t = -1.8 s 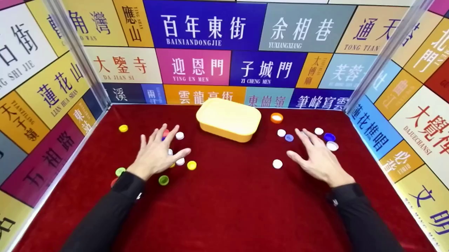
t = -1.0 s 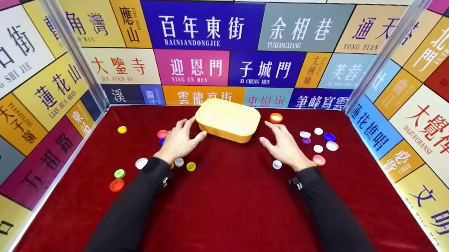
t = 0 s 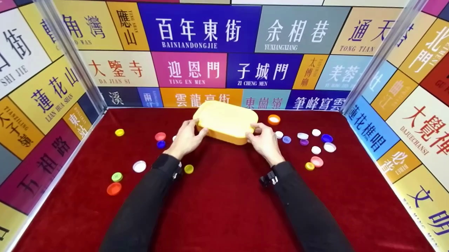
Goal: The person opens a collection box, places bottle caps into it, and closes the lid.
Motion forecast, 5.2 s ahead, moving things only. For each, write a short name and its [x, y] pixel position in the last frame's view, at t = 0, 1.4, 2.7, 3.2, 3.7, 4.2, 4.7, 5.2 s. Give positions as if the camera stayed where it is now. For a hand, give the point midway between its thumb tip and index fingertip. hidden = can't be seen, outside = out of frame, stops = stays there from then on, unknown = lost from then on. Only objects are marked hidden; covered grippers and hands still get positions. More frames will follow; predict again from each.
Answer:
yellow plastic box: [225, 130] [224, 136] [231, 157] [232, 166] [235, 171] stops
yellow plastic lid: [226, 118] [225, 125] [231, 147] [232, 157] [234, 164] stops
left hand: [207, 120] [201, 121] [203, 144] [204, 154] [206, 159] stops
right hand: [253, 126] [256, 130] [266, 147] [268, 156] [273, 163] [272, 152] [251, 178] [252, 183]

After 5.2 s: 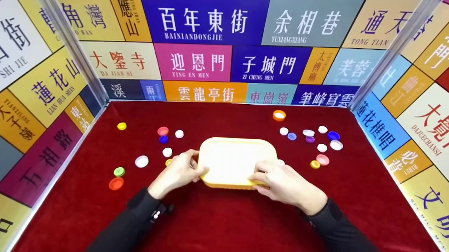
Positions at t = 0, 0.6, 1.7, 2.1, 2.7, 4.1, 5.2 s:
yellow plastic lid: [239, 161] [238, 159] [238, 146] [243, 131] [252, 105] [248, 121] [248, 121]
right hand: [256, 181] [257, 178] [272, 149] [277, 139] [278, 114] [270, 126] [275, 121]

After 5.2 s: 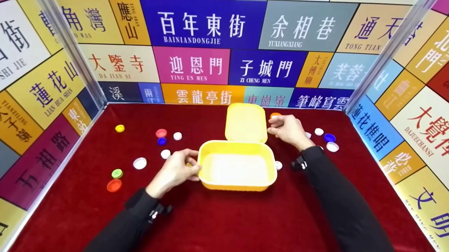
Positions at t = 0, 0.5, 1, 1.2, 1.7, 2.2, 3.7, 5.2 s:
white bottle cap: [279, 165] [279, 165] [279, 165] [279, 165] [279, 164] [279, 163] [257, 157] [254, 167]
right hand: [273, 123] [279, 135] [282, 153] [279, 159] [280, 164] [279, 161] [256, 154] [267, 142]

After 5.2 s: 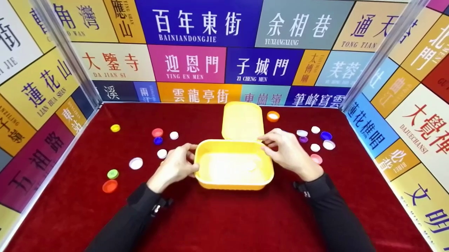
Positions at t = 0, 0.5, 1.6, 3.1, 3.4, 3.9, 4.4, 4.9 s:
pink bottle cap: [316, 160] hidden [316, 159] [281, 148] [259, 154] [243, 171] [243, 174] [242, 175]
right hand: [264, 141] [293, 136] [314, 157] [279, 146] [258, 152] [244, 170] [244, 168] [248, 156]

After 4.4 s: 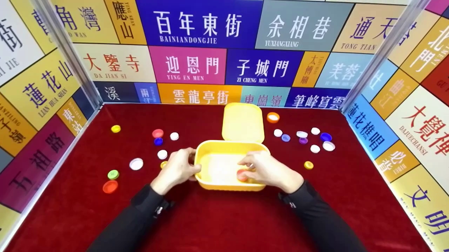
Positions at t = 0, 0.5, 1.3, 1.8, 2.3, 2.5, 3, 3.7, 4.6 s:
yellow bottle cap: [309, 165] [309, 165] [309, 165] [309, 165] [309, 165] [306, 164] [295, 159] [279, 153] [254, 173]
right hand: [244, 169] [248, 157] [274, 139] [298, 148] [301, 159] [302, 162] [303, 162] [280, 151] [255, 170]

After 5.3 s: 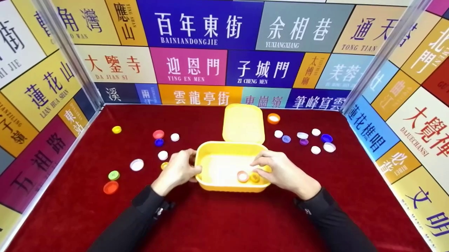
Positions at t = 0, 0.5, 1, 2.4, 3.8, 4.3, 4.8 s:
orange cap with white center: [274, 118] [274, 118] [274, 118] [271, 123] [260, 130] [245, 147] [244, 158]
right hand: [257, 167] [260, 159] [279, 134] [273, 117] [260, 127] [246, 145] [244, 157]

